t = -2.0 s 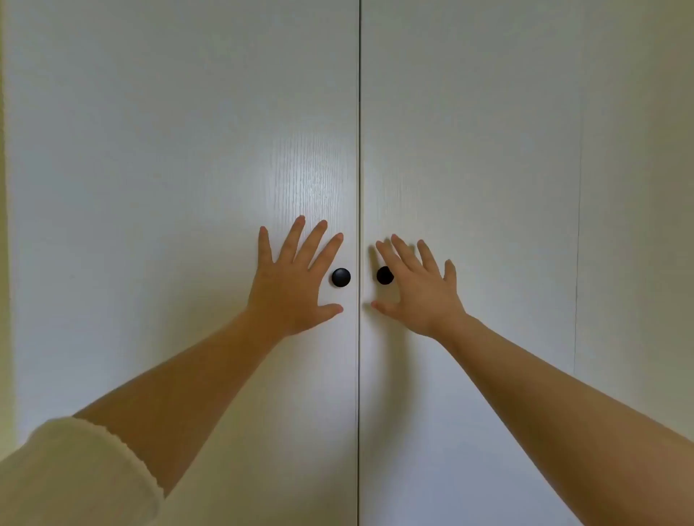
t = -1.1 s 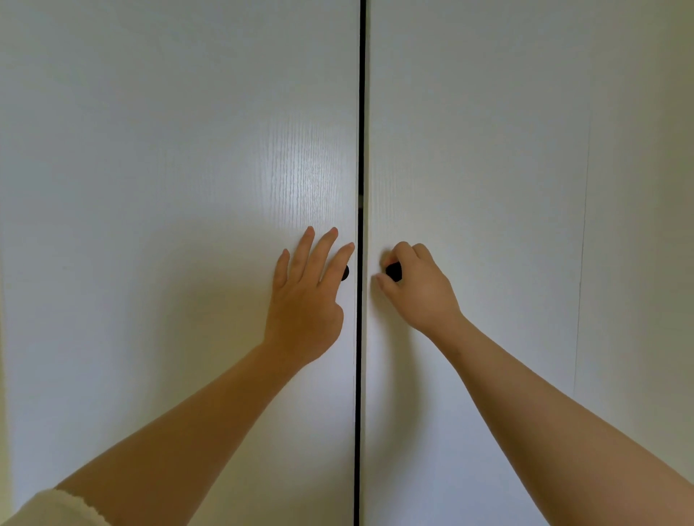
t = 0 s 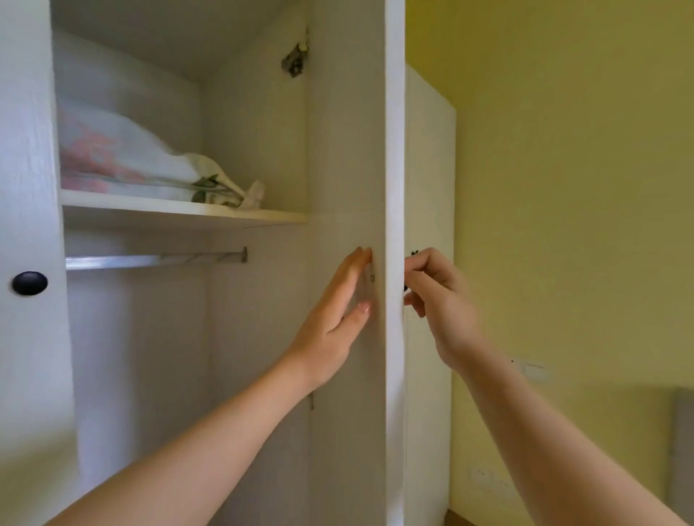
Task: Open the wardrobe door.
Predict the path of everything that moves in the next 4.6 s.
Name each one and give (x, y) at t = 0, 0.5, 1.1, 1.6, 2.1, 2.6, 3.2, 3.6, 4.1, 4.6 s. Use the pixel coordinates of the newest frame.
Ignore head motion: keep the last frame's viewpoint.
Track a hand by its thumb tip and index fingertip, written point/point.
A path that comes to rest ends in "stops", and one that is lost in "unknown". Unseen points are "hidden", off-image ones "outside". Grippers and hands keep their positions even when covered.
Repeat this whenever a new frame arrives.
white wardrobe door with black knob: (352, 262) (387, 259) (395, 258) (379, 249) stops
white wardrobe door with black knob: (30, 260) (30, 260) (30, 260) (30, 260) (30, 260) outside outside outside hidden hidden
left hand: (374, 295)/(372, 246) (464, 300)/(446, 248) (477, 288)/(469, 247) (313, 266)/(320, 255) (9, 275)/(33, 267) outside/(14, 261) outside outside unknown
right hand: (398, 273)/(399, 280) (465, 277)/(451, 266) (508, 261)/(490, 259) (378, 256)/(368, 231) (152, 282)/(155, 263) (86, 288)/(95, 267) (94, 319)/(80, 297) outside unknown

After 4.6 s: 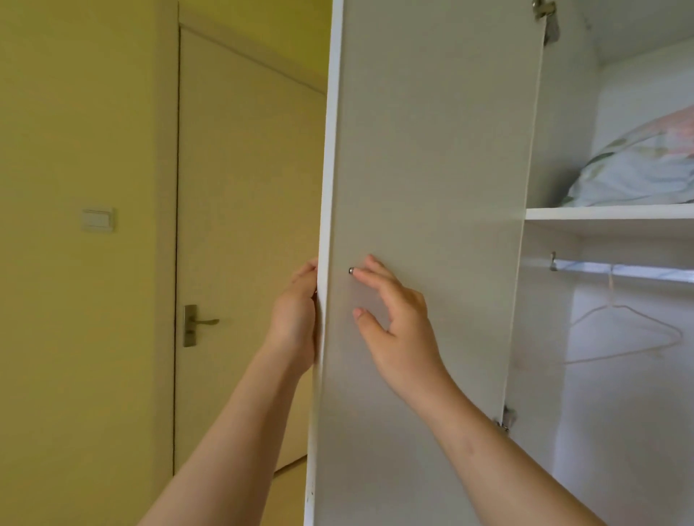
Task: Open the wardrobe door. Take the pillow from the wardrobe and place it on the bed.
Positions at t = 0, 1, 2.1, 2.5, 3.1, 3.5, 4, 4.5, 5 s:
white wardrobe door with black knob: (423, 262) (595, 34) stops
pale blue floral pillow: (645, 165) (645, 165) outside outside outside outside outside outside outside
left hand: (329, 268)/(349, 261) (656, 227)/(673, 212) outside outside outside outside outside outside outside
right hand: (356, 305)/(343, 263) outside outside outside outside outside outside outside outside

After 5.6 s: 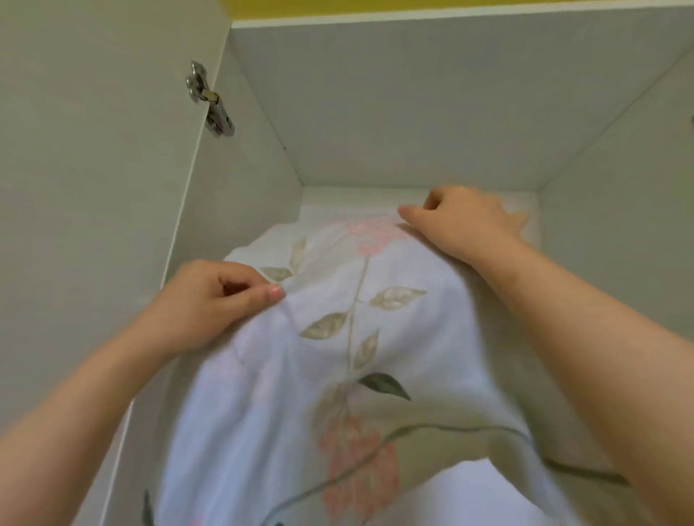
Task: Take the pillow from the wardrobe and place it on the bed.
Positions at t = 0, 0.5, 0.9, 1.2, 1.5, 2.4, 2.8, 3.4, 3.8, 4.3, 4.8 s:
pale blue floral pillow: (342, 352) (332, 360) (312, 379) (329, 385) (319, 398) (309, 426) outside outside hidden hidden hidden
left hand: (298, 278)/(294, 297) (317, 269)/(296, 270) (278, 257)/(280, 269) (307, 285)/(284, 257) (258, 317)/(262, 297) (266, 321)/(225, 283) (262, 473)/(227, 485) outside outside unknown
right hand: (406, 203)/(426, 209) (380, 266)/(397, 274) (390, 339)/(416, 351) (380, 306)/(434, 271) (429, 314)/(458, 321) (376, 346)/(448, 301) outside/(486, 515) outside unknown

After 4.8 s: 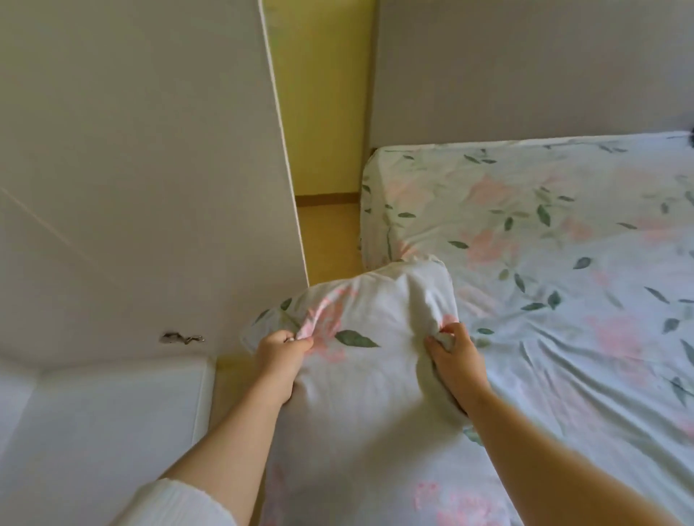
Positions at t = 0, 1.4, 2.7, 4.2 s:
pale blue floral pillow: (369, 412) (502, 201) (490, 120) (490, 147)
left hand: (311, 341)/(294, 349) (473, 178)/(468, 171) (495, 110)/(490, 110) (489, 147)/(486, 148)
right hand: (428, 335)/(435, 329) (557, 219)/(561, 223) (538, 154)/(542, 155) (507, 175)/(516, 178)

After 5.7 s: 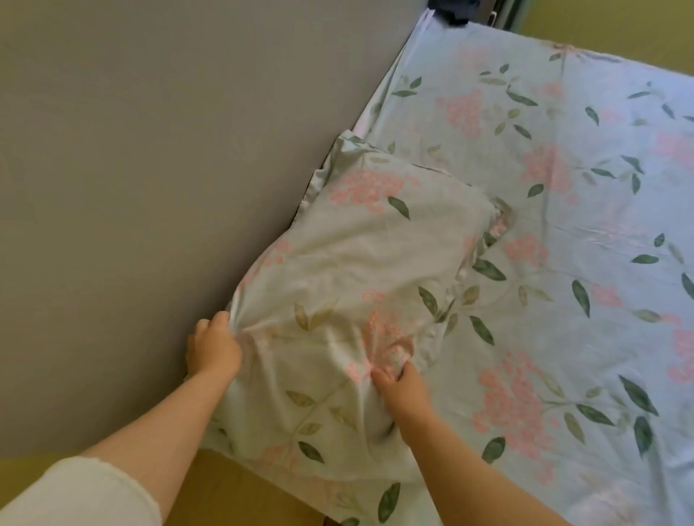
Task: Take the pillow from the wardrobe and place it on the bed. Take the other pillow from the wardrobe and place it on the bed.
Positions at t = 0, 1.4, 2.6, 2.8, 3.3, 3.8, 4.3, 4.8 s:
pale blue floral pillow: (347, 298) (373, 331) (373, 331) (373, 331) hidden hidden hidden hidden
left hand: (227, 331)/(226, 323) outside unknown
right hand: (373, 367)/(394, 352) outside unknown

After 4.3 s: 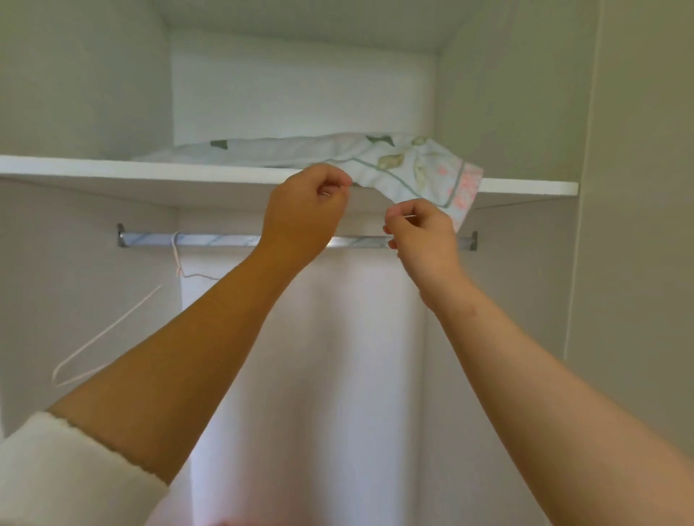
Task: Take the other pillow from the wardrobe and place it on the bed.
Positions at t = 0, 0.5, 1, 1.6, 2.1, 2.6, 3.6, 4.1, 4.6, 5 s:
pale blue floral pillow: (325, 154) (316, 147) (319, 142) (299, 127) (309, 131) (283, 119) (223, 143) (206, 193) (230, 249) (228, 263)
left hand: (339, 184)/(352, 178) (394, 200)/(385, 161) (354, 160)/(359, 170) (169, 130)/(193, 130) (261, 137)/(292, 117) (166, 61)/(201, 70) (218, 179)/(200, 90) (193, 218)/(193, 226) (220, 152)/(183, 145) (191, 187)/(183, 217)
right hand: (391, 213)/(385, 215) (411, 206)/(414, 170) (419, 185)/(409, 167) (351, 142)/(346, 147) (348, 158)/(346, 119) (248, 119)/(236, 113) (271, 133)/(301, 133) (248, 210)/(286, 219) (248, 278)/(286, 289) (288, 175)/(287, 175)

